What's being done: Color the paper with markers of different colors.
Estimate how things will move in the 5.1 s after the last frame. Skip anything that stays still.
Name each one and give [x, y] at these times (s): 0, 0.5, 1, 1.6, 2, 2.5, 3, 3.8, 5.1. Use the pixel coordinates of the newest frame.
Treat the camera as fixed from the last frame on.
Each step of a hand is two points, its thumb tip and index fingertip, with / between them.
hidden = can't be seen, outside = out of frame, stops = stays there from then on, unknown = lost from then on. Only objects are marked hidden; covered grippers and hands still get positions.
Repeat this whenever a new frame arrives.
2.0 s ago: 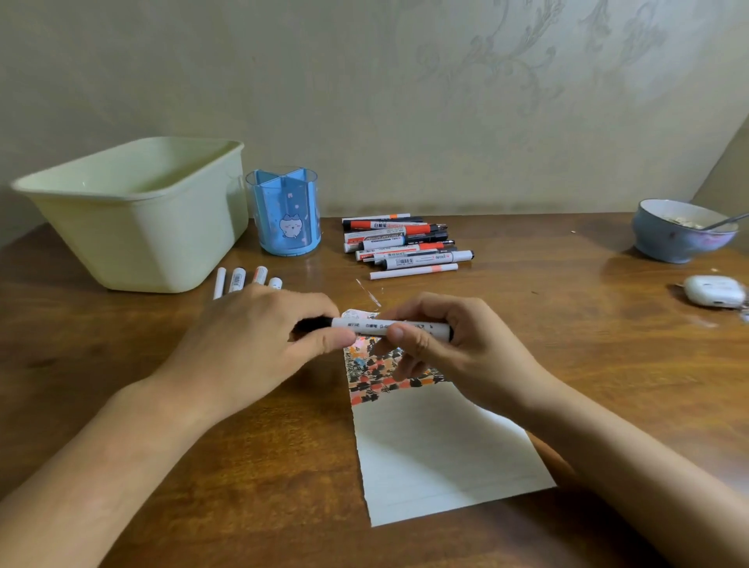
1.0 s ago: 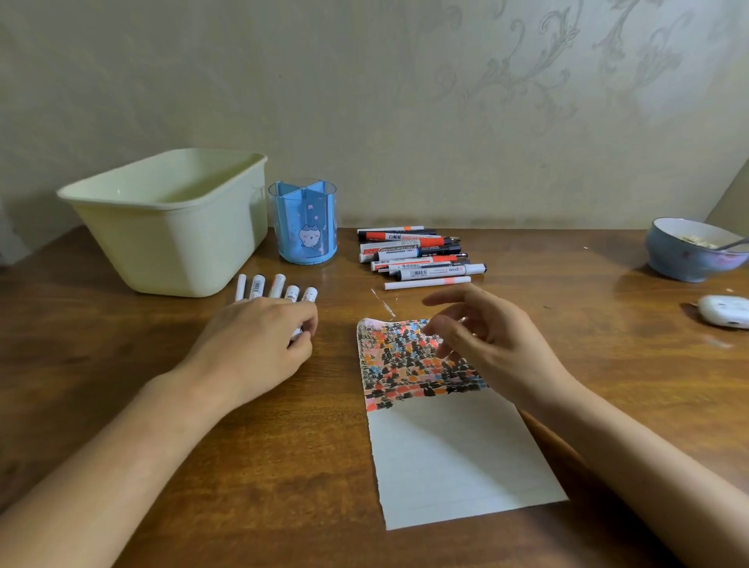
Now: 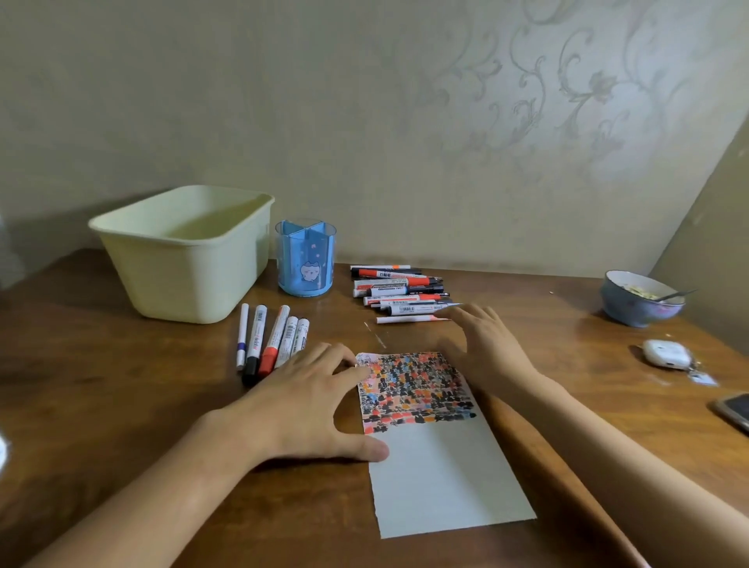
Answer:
thin white marker with pink band: [412, 319] [409, 323] [434, 320] [453, 358] [454, 371] [446, 375] [475, 358] [444, 379] [432, 386]
left hand: [393, 450]/[378, 364] [387, 453]/[376, 366] [390, 455]/[376, 361] [396, 392]/[398, 380] [410, 401]/[399, 385] [397, 390]/[392, 397] [359, 344]/[373, 358] [400, 465]/[391, 371] [400, 466]/[389, 369]
right hand: [441, 336]/[436, 305] [430, 321]/[424, 309] [435, 331]/[432, 332] [415, 373]/[415, 368] [417, 373]/[406, 382] [416, 372]/[402, 385] [437, 356]/[427, 368] [415, 400]/[409, 392] [402, 414]/[402, 411]

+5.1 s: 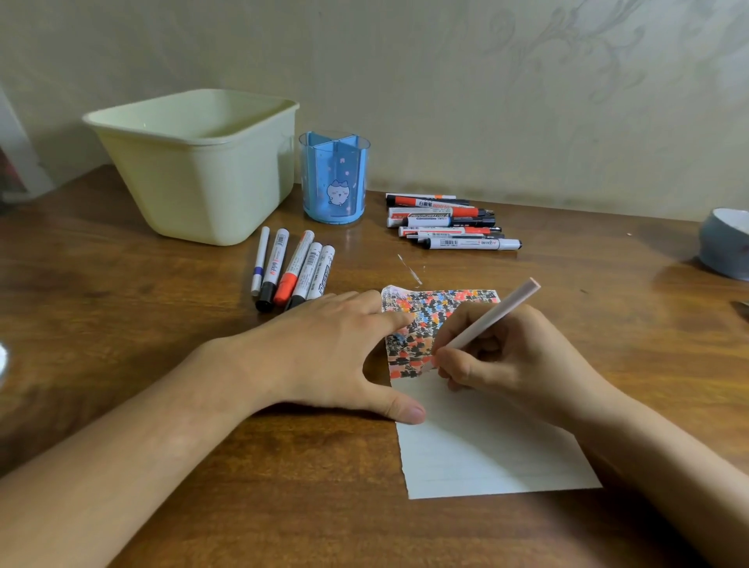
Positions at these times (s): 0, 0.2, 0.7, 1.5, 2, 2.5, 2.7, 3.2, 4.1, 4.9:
thin white marker with pink band: [483, 323] [486, 322] [483, 325] [482, 326] [483, 326] [488, 321] [487, 321] [487, 321] [507, 295] [507, 287]
left hand: [430, 416]/[424, 306] [428, 416]/[422, 307] [428, 416]/[421, 307] [427, 417]/[421, 307] [428, 416]/[422, 307] [428, 416]/[422, 308] [427, 416]/[421, 309] [427, 417]/[419, 309] [431, 413]/[423, 303] [378, 309]/[394, 294]
right hand: [436, 357]/[436, 354] [441, 355]/[442, 353] [438, 359]/[439, 357] [435, 358]/[437, 358] [436, 358]/[438, 357] [443, 353]/[445, 353] [441, 356]/[443, 357] [441, 355]/[444, 354] [458, 316]/[462, 312] [489, 279]/[471, 293]

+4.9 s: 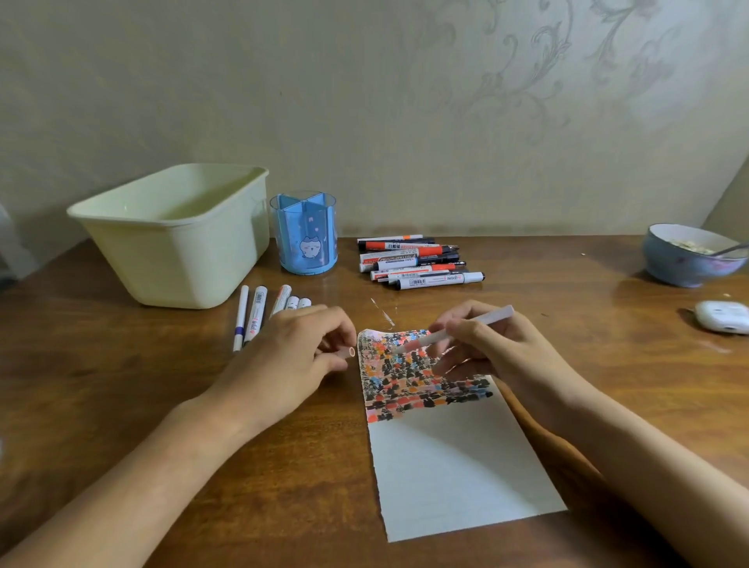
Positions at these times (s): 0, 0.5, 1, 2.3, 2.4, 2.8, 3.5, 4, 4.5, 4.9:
thin white marker with pink band: [456, 330] [433, 336] [423, 342] [300, 291] [278, 295] [264, 312] [261, 320] stops
white whiteboard marker with black ends: [439, 280] [439, 280] [439, 280] [439, 280] [439, 280] [439, 280] [439, 280] [439, 290] [441, 299] [443, 301]
small translucent marker cap: [345, 353] [357, 356] [362, 352] hidden hidden hidden hidden hidden hidden hidden
left hand: [352, 358]/[363, 343] [368, 360]/[374, 346] [373, 357]/[378, 339] [311, 312]/[314, 301] [286, 306]/[285, 311] [277, 306]/[281, 315] [403, 419]/[393, 345] [399, 461]/[392, 349] stops
right hand: [446, 320]/[433, 333] [439, 336]/[428, 337] [437, 337]/[419, 341] [428, 339]/[410, 328] [426, 344]/[411, 332] [442, 331]/[430, 326] [461, 299]/[461, 265] [461, 294]/[463, 274] [462, 292]/[458, 282] [466, 292]/[461, 283]

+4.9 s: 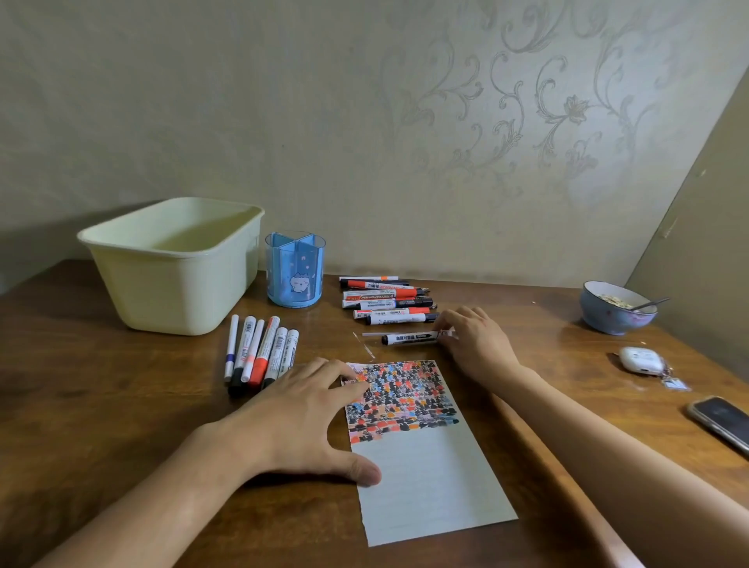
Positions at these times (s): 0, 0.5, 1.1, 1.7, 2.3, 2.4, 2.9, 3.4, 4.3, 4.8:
white whiteboard marker with black ends: [418, 337] [422, 347] [417, 352] [431, 378] [445, 381] [447, 384] [439, 384] stops
white whiteboard marker cap: hidden hidden [373, 386] [370, 391] [331, 355] hidden hidden hidden hidden hidden
left hand: [385, 476]/[376, 377] [387, 475]/[377, 375] [393, 403]/[389, 361] [381, 391]/[380, 401] [344, 354]/[353, 359] [344, 360]/[351, 368] [385, 465]/[382, 388] stops
right hand: [438, 331]/[433, 323] [440, 340]/[437, 331] [394, 371]/[395, 365] [410, 371]/[394, 388] [410, 381]/[402, 395] [411, 400]/[404, 399] [398, 412]/[401, 409] stops

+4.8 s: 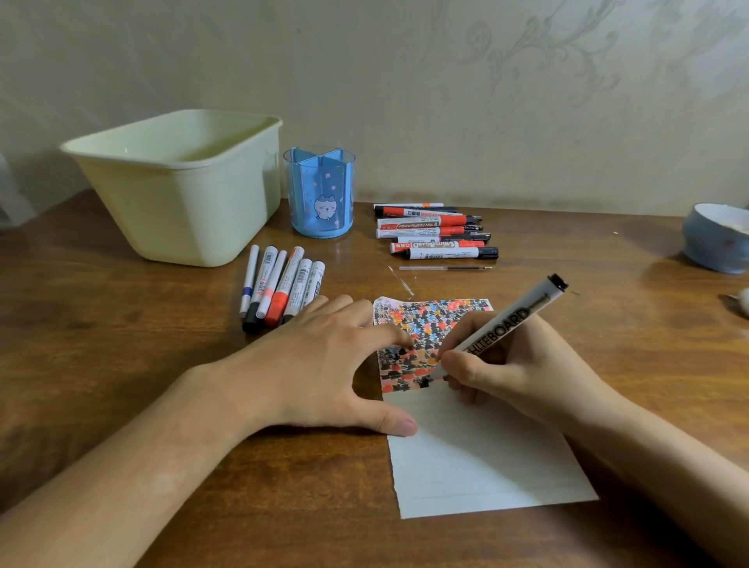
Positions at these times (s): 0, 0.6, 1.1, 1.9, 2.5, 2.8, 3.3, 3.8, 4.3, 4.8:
white whiteboard marker with black ends: [497, 328] [495, 330] [514, 304] [491, 302] [459, 308] [456, 311] [454, 312] [454, 312] [457, 323] [289, 271]
white whiteboard marker cap: hidden hidden hidden [365, 313] [374, 318] [376, 319] [379, 310] [380, 308] [383, 336] hidden
left hand: [424, 423]/[421, 330] [422, 425]/[421, 332] [425, 427]/[425, 324] [378, 326]/[398, 308] [386, 332]/[399, 314] [393, 334]/[405, 315] [407, 323]/[400, 312] [409, 321]/[405, 314] [441, 342]/[415, 335] [303, 271]/[309, 265]
right hand: [443, 360]/[446, 360] [442, 361]/[448, 364] [458, 325]/[465, 321] [481, 301]/[464, 301] [481, 299]/[450, 299] [464, 301]/[450, 302] [470, 325]/[457, 312] [479, 314]/[453, 312] [473, 308]/[454, 330] [480, 302]/[458, 284]

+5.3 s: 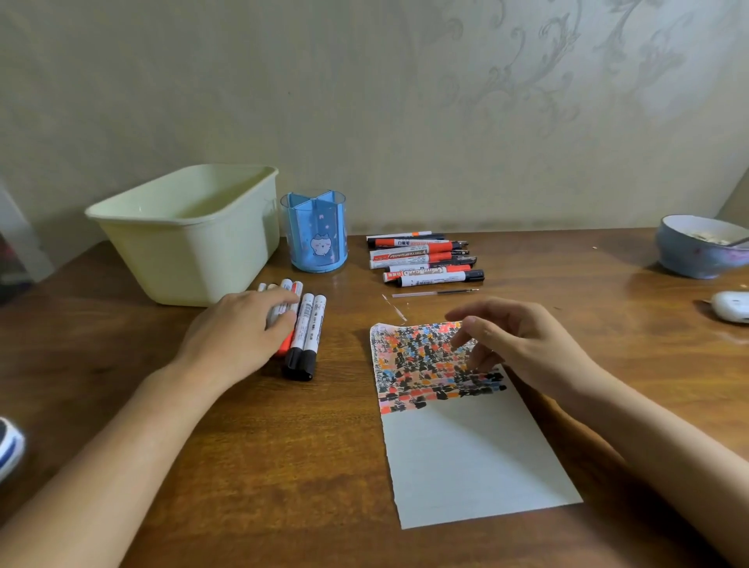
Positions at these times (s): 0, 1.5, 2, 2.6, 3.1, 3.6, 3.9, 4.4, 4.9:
thin clear pen refill: [435, 293] hidden [506, 317] [483, 350] [473, 354] stops
left hand: [293, 304]/[303, 289] [390, 370]/[403, 339] [424, 437]/[403, 342] [430, 459]/[410, 344] [427, 459]/[414, 349] stops
right hand: [466, 320]/[447, 317] [478, 288]/[465, 280] [454, 343]/[455, 348] [445, 383]/[439, 392] [442, 387]/[435, 396] stops

